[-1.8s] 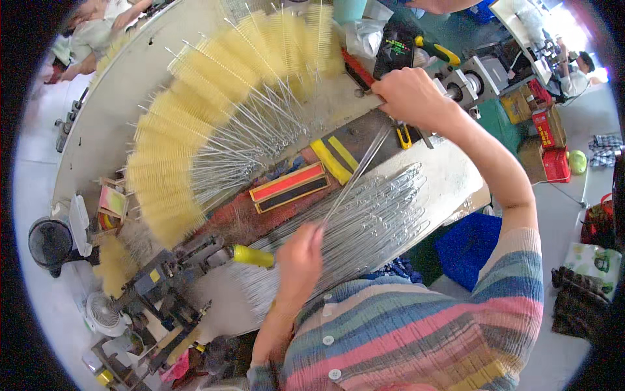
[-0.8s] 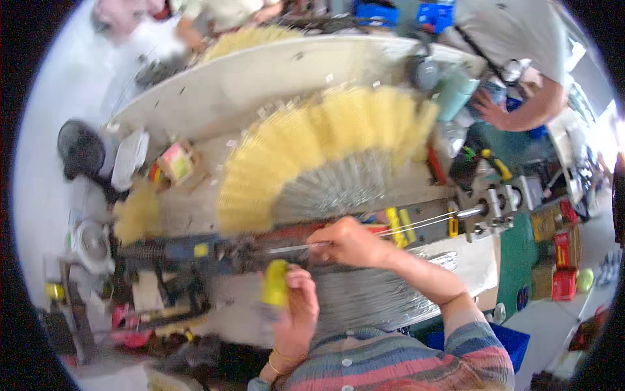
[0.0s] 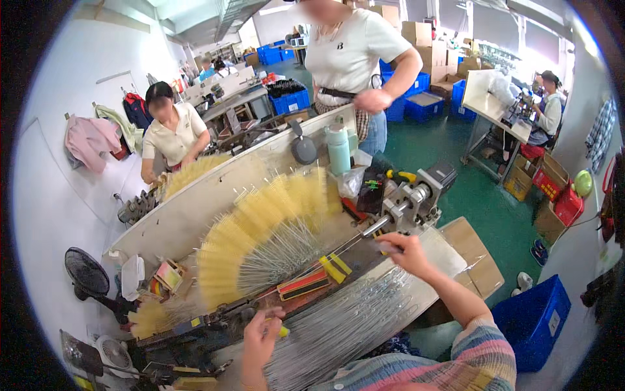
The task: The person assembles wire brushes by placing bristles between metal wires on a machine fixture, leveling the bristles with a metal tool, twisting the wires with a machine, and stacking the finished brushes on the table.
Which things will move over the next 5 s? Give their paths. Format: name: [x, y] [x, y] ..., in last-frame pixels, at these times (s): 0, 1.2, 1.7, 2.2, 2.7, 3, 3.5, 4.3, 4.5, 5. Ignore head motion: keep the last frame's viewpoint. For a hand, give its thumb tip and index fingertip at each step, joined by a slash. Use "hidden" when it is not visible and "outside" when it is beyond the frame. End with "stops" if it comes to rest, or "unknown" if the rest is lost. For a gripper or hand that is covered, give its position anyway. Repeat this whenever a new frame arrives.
flat metal leveling blade: [391, 248] [423, 220] [416, 238] [406, 243] [350, 272] [333, 291] [332, 304] [286, 390] [293, 390] [325, 363]
left hand: [278, 320]/[279, 312] [173, 325]/[182, 304] [177, 338]/[183, 316] [210, 305]/[224, 279] [243, 302]/[260, 288] [230, 318]/[243, 308] [243, 317]/[262, 310] [169, 347]/[175, 344] [182, 385]/[184, 373] [300, 359]/[286, 351]
right hand: [382, 250]/[377, 238] [404, 216]/[389, 218] [396, 232]/[383, 237] [383, 239]/[366, 246] [328, 273]/[315, 288] [306, 298]/[295, 313] [305, 303]/[293, 315] outside/[263, 378] outside [335, 356]/[322, 350]

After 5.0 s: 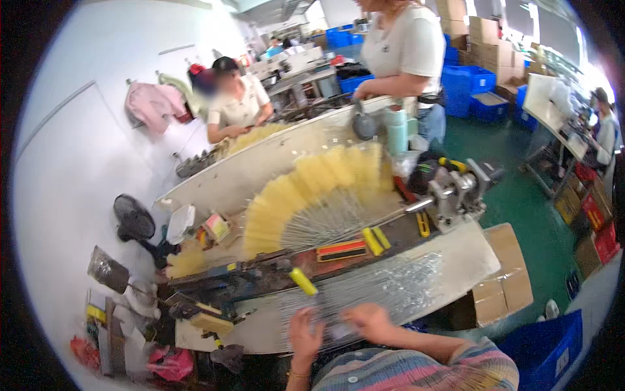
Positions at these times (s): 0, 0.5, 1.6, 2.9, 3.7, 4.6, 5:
flat metal leveling blade: [342, 330] [371, 312] [350, 257] [359, 275] [389, 210] [353, 222] [344, 217]
red and black striped tray: [341, 251] [341, 251] [341, 251] [343, 265] [348, 216] [323, 239] [324, 241]
bunch of yellow bristles: hidden hidden hidden [271, 322] [368, 244] [320, 251] [320, 252]
left hand: [320, 321]/[310, 310] [340, 323]/[325, 301] [232, 367]/[212, 362] [269, 323]/[284, 331] [366, 251]/[369, 261] [319, 256]/[334, 254] [326, 263]/[336, 247]
right hand: [353, 326]/[343, 316] [379, 297]/[371, 288] [370, 250]/[366, 243] [378, 271]/[370, 262] [382, 215]/[384, 211] [355, 230]/[351, 227] [358, 223]/[356, 213]

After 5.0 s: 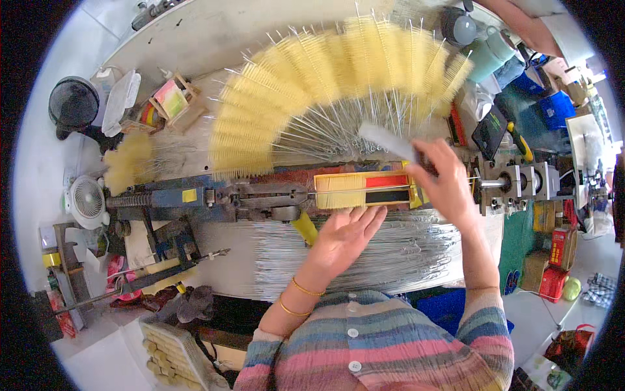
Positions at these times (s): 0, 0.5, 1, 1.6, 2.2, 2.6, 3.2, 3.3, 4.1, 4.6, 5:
flat metal leveling blade: [393, 145] [380, 190] [387, 166] [544, 126] hidden hidden [539, 87] [562, 74] [375, 204] [399, 197] [343, 284]
red and black striped tray: [363, 190] [358, 193] [361, 185] [349, 188] [351, 185] [346, 186] [349, 182] [351, 183] [360, 183] [359, 190] [359, 190]
bunch of yellow bristles: [341, 191] [352, 195] [361, 185] [352, 189] [355, 186] [349, 187] [352, 183] [354, 184] [361, 183] [358, 191] hidden
left hand: [354, 221]/[363, 184] [357, 229]/[362, 184] [355, 216]/[359, 174] [328, 212]/[342, 181] [328, 212]/[345, 180] [323, 212]/[338, 182] [328, 208]/[341, 178] [331, 207]/[344, 179] [354, 220]/[357, 176] [334, 184]/[337, 162] [366, 208]/[375, 192]
right hand: [413, 167]/[415, 149] [397, 202]/[383, 187] [425, 176]/[420, 157] [543, 163]/[536, 160] unknown

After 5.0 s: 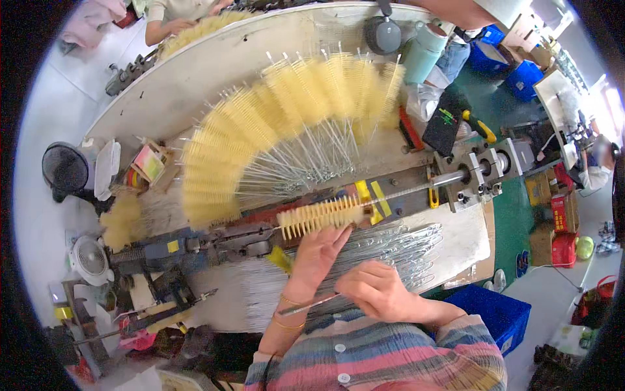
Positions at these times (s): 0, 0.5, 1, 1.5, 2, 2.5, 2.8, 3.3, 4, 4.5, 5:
flat metal leveling blade: [309, 304] hidden hidden hidden [456, 217] [432, 224] [436, 211] [435, 228] [442, 228] [403, 224] [383, 214]
red and black striped tray: [318, 217] [336, 211] stops
yellow-handled clamp lever: [280, 259] [294, 250] [239, 273] [280, 261] stops
yellow twisted wire brush: [322, 216] [322, 216] [322, 216] [382, 106] [400, 95] stops
left hand: [325, 232]/[334, 216] [255, 282]/[264, 270] [196, 334]/[187, 323] [249, 284]/[239, 267] [183, 344]/[162, 241] [231, 287]/[181, 241] [158, 285]/[195, 227] [162, 295]/[172, 248] [175, 318]/[189, 270] [221, 282]/[240, 252] [163, 282]/[173, 238]
right hand: [349, 294]/[344, 284] [301, 257]/[296, 237] [271, 312]/[247, 291] [380, 156]/[376, 134] [441, 224]/[467, 184] [414, 218]/[450, 184] [417, 216]/[448, 181] [427, 215]/[421, 199] [430, 225]/[422, 209] [394, 225]/[386, 215] [391, 227]/[381, 219]

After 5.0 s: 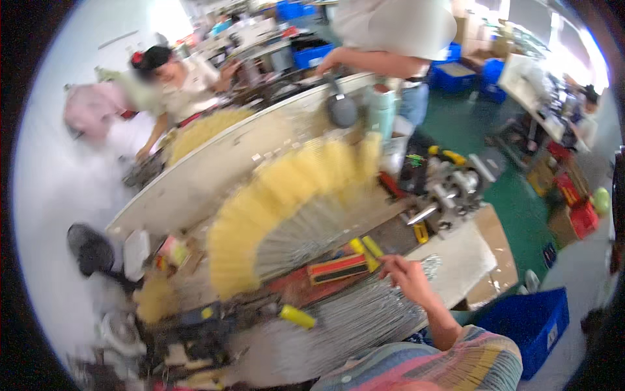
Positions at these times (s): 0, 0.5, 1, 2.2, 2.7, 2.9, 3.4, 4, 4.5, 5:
flat metal leveling blade: [379, 262] [426, 257] [412, 263] [348, 310] [337, 318] [341, 318] [345, 322] [371, 284] [392, 248] [422, 262]
left hand: [201, 338]/[208, 304] [214, 350]/[236, 315] [240, 342]/[257, 319] [277, 323]/[291, 315] [280, 332]/[295, 326] [287, 328]/[303, 319] [286, 344]/[291, 333] [259, 346]/[257, 330] [231, 365]/[218, 350] [359, 314]/[348, 293]
right hand: [387, 271]/[379, 267] [415, 258]/[402, 258] [401, 267]/[388, 270] [334, 316]/[326, 317] [334, 317]/[326, 319] [329, 319]/[324, 318] [333, 324]/[334, 327] [319, 255]/[305, 232] [397, 259]/[395, 248] [419, 258]/[423, 260]

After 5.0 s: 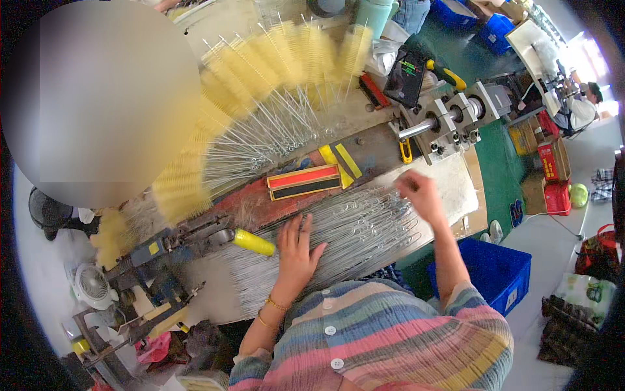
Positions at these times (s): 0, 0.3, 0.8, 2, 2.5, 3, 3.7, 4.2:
flat metal leveling blade: [400, 189] [475, 165] [421, 188] [360, 158] [250, 224] [247, 215] [223, 143] [272, 202]
yellow-handled clamp lever: [254, 242] [254, 242] [254, 242] [254, 242] [254, 242] [258, 244] [247, 253] [247, 253]
folded metal wire: hidden hidden [310, 212] [359, 199] [334, 177] [348, 169] [313, 183] [313, 183]
left hand: [325, 243]/[313, 217] [327, 227]/[323, 206] [290, 266]/[288, 265] [317, 240]/[321, 235] [265, 265]/[277, 256] [279, 238]/[271, 236] [199, 319]/[188, 324] [181, 367]/[178, 371]
right hand: [398, 183]/[401, 186] [453, 166]/[450, 175] [404, 193]/[397, 193] [369, 159]/[369, 153] [268, 216]/[257, 209] [269, 221]/[250, 217] [235, 141]/[249, 129] [285, 184]/[276, 180]

